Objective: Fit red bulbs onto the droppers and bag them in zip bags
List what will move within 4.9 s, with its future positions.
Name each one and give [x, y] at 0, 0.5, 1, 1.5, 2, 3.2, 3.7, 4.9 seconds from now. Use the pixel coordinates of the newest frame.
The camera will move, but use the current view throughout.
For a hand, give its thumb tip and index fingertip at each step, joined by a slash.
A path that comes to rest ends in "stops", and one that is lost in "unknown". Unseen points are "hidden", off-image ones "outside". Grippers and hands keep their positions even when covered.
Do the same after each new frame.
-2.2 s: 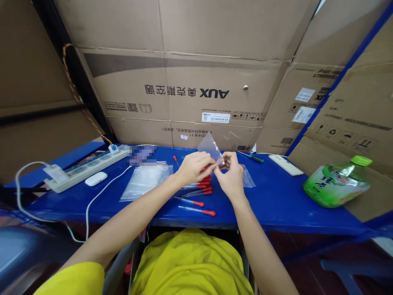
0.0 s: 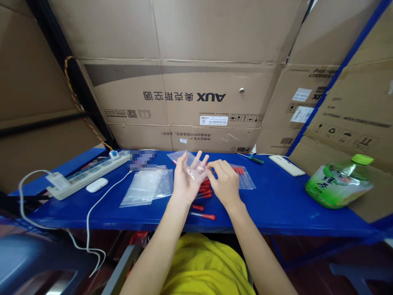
clear zip bag: [186, 163] [165, 158] [163, 160] [176, 164] [181, 165] [180, 164] [176, 164] [176, 166]
dropper with red bulb: [200, 215] [200, 215] [198, 212] [208, 175] [203, 174] [179, 169] [173, 173] hidden
dropper with red bulb: [192, 206] [192, 206] [192, 206] [192, 206] [192, 206] [192, 206] [192, 206] [221, 175]
left hand: [189, 152]/[195, 155] [162, 147]/[167, 150] [162, 151]/[166, 153] [173, 154]/[176, 155] [179, 156]/[180, 157] [178, 159]/[183, 152] [170, 158]/[169, 148] [171, 160]/[171, 152]
right hand: [209, 169]/[206, 171] [209, 221]/[210, 212] [220, 212]/[215, 215] [221, 180]/[218, 181] [218, 180]/[216, 181] [192, 179]/[185, 180] [202, 178]/[191, 180] [233, 183]/[231, 185]

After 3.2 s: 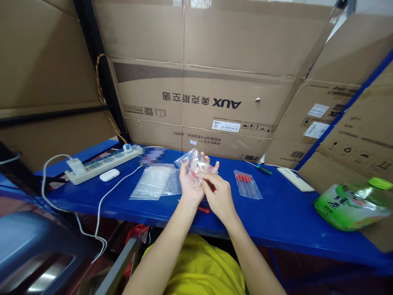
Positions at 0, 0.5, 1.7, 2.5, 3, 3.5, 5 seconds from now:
dropper with red bulb: [199, 208] [199, 208] [233, 180] [196, 172] hidden hidden hidden
dropper with red bulb: hidden hidden [205, 200] [205, 200] [205, 200] [206, 198] [198, 173]
left hand: [191, 159]/[197, 153] [184, 158]/[184, 148] [184, 159]/[185, 152] [197, 163]/[200, 159] [190, 161]/[194, 155] [187, 161]/[190, 156] [198, 164]/[201, 159]
right hand: [203, 181]/[196, 181] [214, 181]/[203, 181] [245, 189]/[242, 191] [209, 180]/[205, 181] [214, 181]/[207, 180] [219, 205]/[215, 202] [210, 180]/[206, 180]

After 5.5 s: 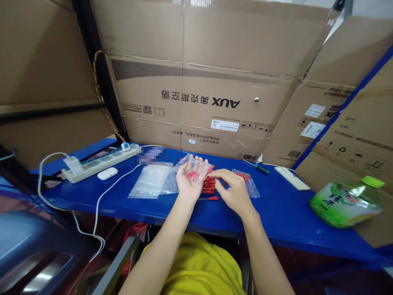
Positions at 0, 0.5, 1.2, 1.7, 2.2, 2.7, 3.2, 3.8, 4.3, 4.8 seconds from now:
dropper with red bulb: [205, 198] [204, 199] [223, 175] [195, 173] hidden hidden hidden hidden hidden hidden
left hand: [190, 163]/[192, 157] [187, 163]/[188, 156] [186, 163]/[187, 158] [195, 164]/[197, 158] [197, 165]/[197, 159] [198, 166]/[199, 158] [202, 169]/[203, 158] [195, 166]/[195, 156] [189, 165]/[188, 155] [188, 166]/[188, 156]
right hand: [217, 180]/[207, 178] [220, 199]/[216, 200] [237, 181]/[232, 180] [209, 175]/[205, 176] [211, 176]/[206, 172] [211, 175]/[207, 175] [216, 173]/[211, 171] [211, 177]/[204, 175] [213, 200]/[214, 194] [211, 195]/[211, 187]

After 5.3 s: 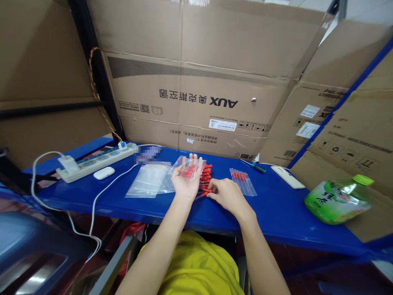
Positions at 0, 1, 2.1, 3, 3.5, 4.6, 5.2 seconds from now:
clear zip bag: [187, 168] [186, 169] [194, 169] [203, 165] [241, 169] [207, 155] [205, 156]
dropper with red bulb: [200, 196] [205, 184] [196, 170] hidden hidden hidden hidden
left hand: [186, 166]/[184, 159] [185, 166]/[183, 160] [196, 166]/[200, 156] [210, 166]/[207, 156] [207, 152]/[199, 141] [213, 142]/[211, 144] [211, 143]/[208, 145]
right hand: [209, 195]/[209, 192] [216, 185]/[216, 186] [212, 173]/[210, 172] [217, 166]/[218, 162] [234, 158]/[234, 156] [217, 139]/[219, 136] [213, 143]/[214, 147]

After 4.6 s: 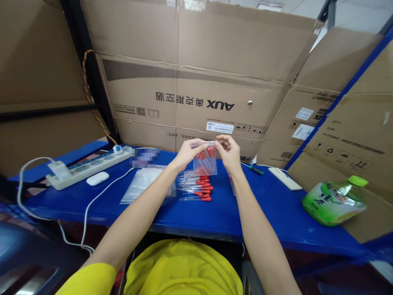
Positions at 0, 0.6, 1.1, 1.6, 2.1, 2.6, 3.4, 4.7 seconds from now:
clear zip bag: [205, 159] [203, 159] [203, 160] [202, 159] [202, 160] [202, 161] [199, 160] [192, 157]
left hand: [210, 146]/[209, 147] [209, 147]/[206, 149] [209, 148]/[206, 147] [205, 145]/[205, 147] [207, 146]/[205, 148] [208, 147]/[206, 149] [205, 145]/[203, 148] [196, 138]/[194, 143]
right hand: [214, 142]/[217, 139] [210, 146]/[212, 150] [212, 146]/[213, 149] [209, 147]/[211, 149] [210, 147]/[212, 150] [207, 148]/[208, 151] [206, 149]/[208, 152] [205, 151]/[209, 159]

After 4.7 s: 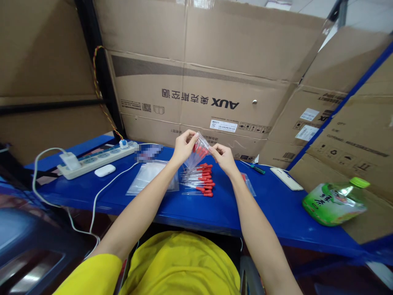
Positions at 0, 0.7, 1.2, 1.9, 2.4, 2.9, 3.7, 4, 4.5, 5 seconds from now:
clear zip bag: [196, 152] [195, 156] [196, 159] [230, 157] [250, 182] stops
clear zip bag: hidden hidden hidden hidden [160, 175] [192, 155] [202, 154] [201, 148] stops
left hand: [200, 135]/[198, 139] [203, 140]/[201, 144] [207, 144]/[203, 150] [173, 142]/[170, 144] [163, 166]/[162, 163] [187, 149]/[182, 147] [207, 143]/[204, 150] [206, 142]/[202, 149] [207, 146]/[207, 145] [208, 147]/[203, 152]
right hand: [208, 147]/[212, 155] [205, 151]/[211, 161] [205, 153]/[212, 162] [238, 152]/[246, 161] [250, 165]/[252, 168] [209, 151]/[207, 148] [206, 150]/[204, 151] [204, 152]/[202, 153] [208, 149]/[208, 147] [208, 149]/[205, 151]

